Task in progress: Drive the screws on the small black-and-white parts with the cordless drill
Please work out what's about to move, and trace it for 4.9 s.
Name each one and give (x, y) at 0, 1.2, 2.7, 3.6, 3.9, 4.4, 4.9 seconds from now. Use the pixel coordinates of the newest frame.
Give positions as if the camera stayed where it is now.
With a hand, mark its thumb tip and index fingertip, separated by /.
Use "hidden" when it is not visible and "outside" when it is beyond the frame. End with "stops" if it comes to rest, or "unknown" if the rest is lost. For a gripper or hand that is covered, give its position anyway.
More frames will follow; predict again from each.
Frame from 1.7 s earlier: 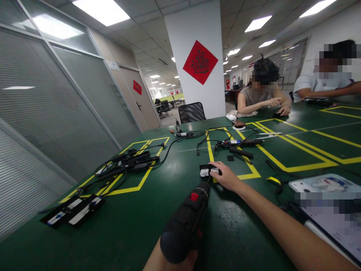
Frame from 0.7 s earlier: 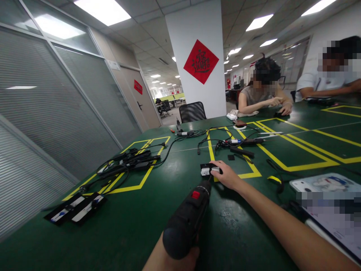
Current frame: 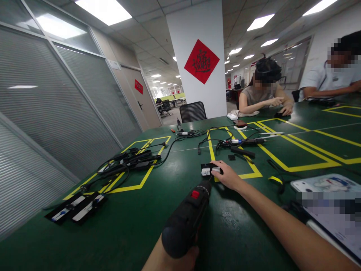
left hand: (188, 240)/(200, 199) (187, 247)/(201, 199) (191, 233)/(201, 196) (195, 224)/(202, 196) (195, 232)/(203, 197) (194, 214)/(202, 194) (191, 238)/(202, 199)

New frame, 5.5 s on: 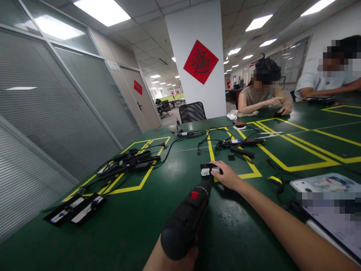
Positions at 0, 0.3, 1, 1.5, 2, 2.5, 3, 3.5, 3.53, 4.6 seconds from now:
left hand: (195, 223)/(203, 195) (192, 230)/(203, 199) (192, 232)/(201, 196) (192, 227)/(201, 195) (189, 237)/(199, 199) (188, 240)/(202, 198) (187, 240)/(203, 197) (190, 241)/(204, 197) (190, 240)/(204, 197) (191, 238)/(203, 198)

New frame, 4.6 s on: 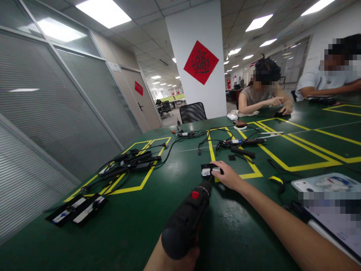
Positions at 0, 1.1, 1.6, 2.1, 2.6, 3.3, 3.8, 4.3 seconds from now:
left hand: (192, 237)/(204, 197) (192, 231)/(203, 196) (190, 238)/(205, 197) (186, 246)/(204, 196) (190, 237)/(203, 196) (190, 234)/(204, 194) (189, 241)/(204, 195) (193, 237)/(202, 198)

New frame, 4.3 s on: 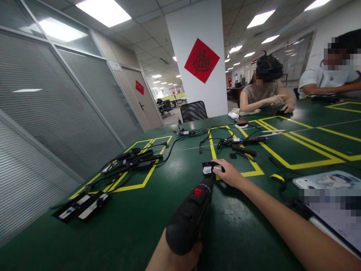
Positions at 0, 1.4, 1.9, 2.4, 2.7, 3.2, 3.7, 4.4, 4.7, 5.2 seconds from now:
black and red cordless drill: (191, 215) hidden hidden (237, 244) stops
black base plate: (209, 164) (209, 164) (209, 164) (209, 165) (209, 166) (213, 165) (212, 166) (210, 166) (212, 165) (203, 172)
right hand: (216, 170)/(212, 162) (215, 170)/(212, 161) (215, 170)/(212, 161) (218, 166)/(212, 160) (218, 164)/(214, 159) (220, 162)/(215, 160) (218, 164)/(214, 161) (219, 163)/(214, 162) (219, 158)/(216, 154) (206, 160)/(200, 160)

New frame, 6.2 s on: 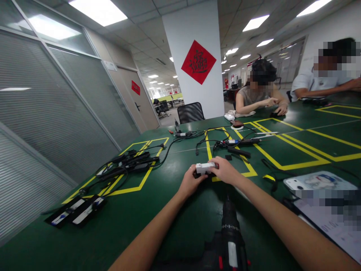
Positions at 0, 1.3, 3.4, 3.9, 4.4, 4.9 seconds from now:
white plastic part: (205, 167) (211, 165) hidden hidden hidden (87, 256)
black base plate: (200, 174) (96, 260) stops
right hand: (211, 168)/(209, 165) (215, 166)/(214, 163) (226, 166)/(218, 157) (224, 171)/(219, 157) (210, 173)/(207, 157) (201, 186)/(193, 168)

